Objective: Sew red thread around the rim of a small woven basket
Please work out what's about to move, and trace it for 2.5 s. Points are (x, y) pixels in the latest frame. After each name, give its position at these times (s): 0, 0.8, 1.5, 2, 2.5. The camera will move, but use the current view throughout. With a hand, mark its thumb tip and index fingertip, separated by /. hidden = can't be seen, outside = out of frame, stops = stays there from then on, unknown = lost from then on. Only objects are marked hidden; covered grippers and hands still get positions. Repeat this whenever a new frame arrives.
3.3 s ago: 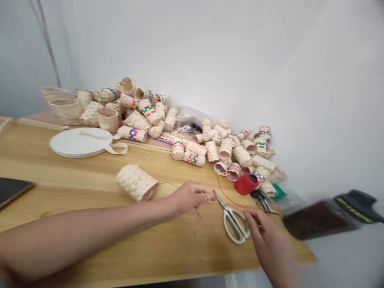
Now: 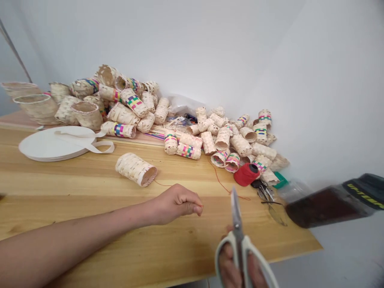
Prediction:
white-handled scissors: hidden outside (214, 202) (214, 193) (214, 193)
short red thread: (163, 184) (173, 186) stops
long red thread: (222, 185) (222, 185) (222, 185) (232, 193) (230, 191)
left hand: (207, 212)/(200, 223) (198, 244)/(190, 243) (202, 228)/(189, 236) (198, 227)/(184, 228) (204, 232)/(219, 220)

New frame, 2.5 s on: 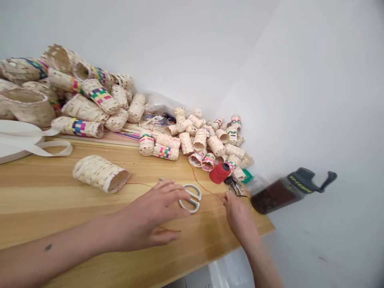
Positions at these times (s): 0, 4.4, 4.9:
long red thread: (206, 190) (166, 209) (164, 210)
right hand: (223, 200)/(222, 205) (199, 178)/(199, 178) (199, 178)/(198, 178)

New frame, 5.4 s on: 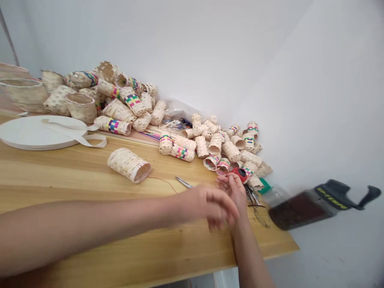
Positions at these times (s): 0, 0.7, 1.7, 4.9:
long red thread: (221, 177) (210, 180) (219, 182) hidden
right hand: (228, 175)/(227, 176) (213, 181)/(210, 181) (263, 197)/(263, 200) unknown

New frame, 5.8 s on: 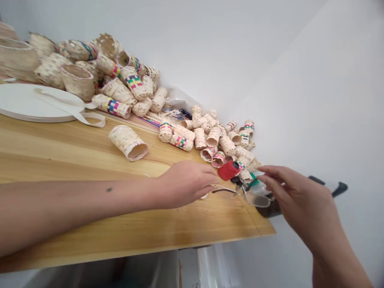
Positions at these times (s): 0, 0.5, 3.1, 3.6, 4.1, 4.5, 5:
thin-framed eyeglasses: (246, 194) (204, 201) hidden hidden hidden hidden hidden
short red thread: (159, 162) (159, 162) (159, 162) (159, 162) (159, 162) (159, 162) (183, 173)
left hand: (212, 189)/(215, 190) (190, 199)/(194, 203) unknown
right hand: (264, 175)/(259, 172) (220, 171)/(215, 169) unknown

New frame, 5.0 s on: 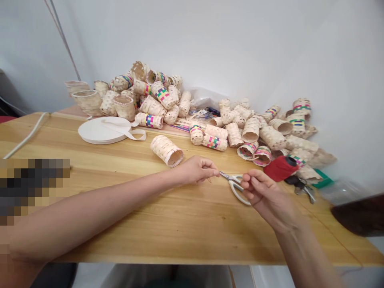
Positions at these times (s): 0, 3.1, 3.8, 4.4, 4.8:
short red thread: (227, 178) (198, 187) (190, 179) (188, 173) (188, 170)
left hand: (223, 173)/(217, 177) (192, 185)/(188, 190) (190, 178)/(188, 182) (188, 171)/(185, 176) (188, 170)/(185, 175)
right hand: (248, 178)/(247, 173) (205, 182)/(203, 185) (193, 173)/(192, 179) (194, 174)/(193, 176) (192, 171)/(188, 175)

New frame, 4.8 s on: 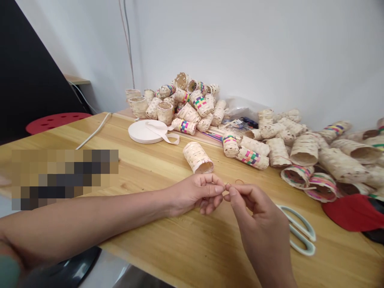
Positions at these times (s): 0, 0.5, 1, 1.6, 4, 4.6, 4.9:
long red thread: hidden hidden hidden hidden (265, 244) (290, 175) (292, 164)
left hand: (229, 188)/(222, 192) (229, 187)/(222, 191) (228, 188)/(221, 191) (228, 188)/(222, 191) (292, 176)/(276, 183) (296, 175)/(283, 183) (296, 167)/(281, 176)

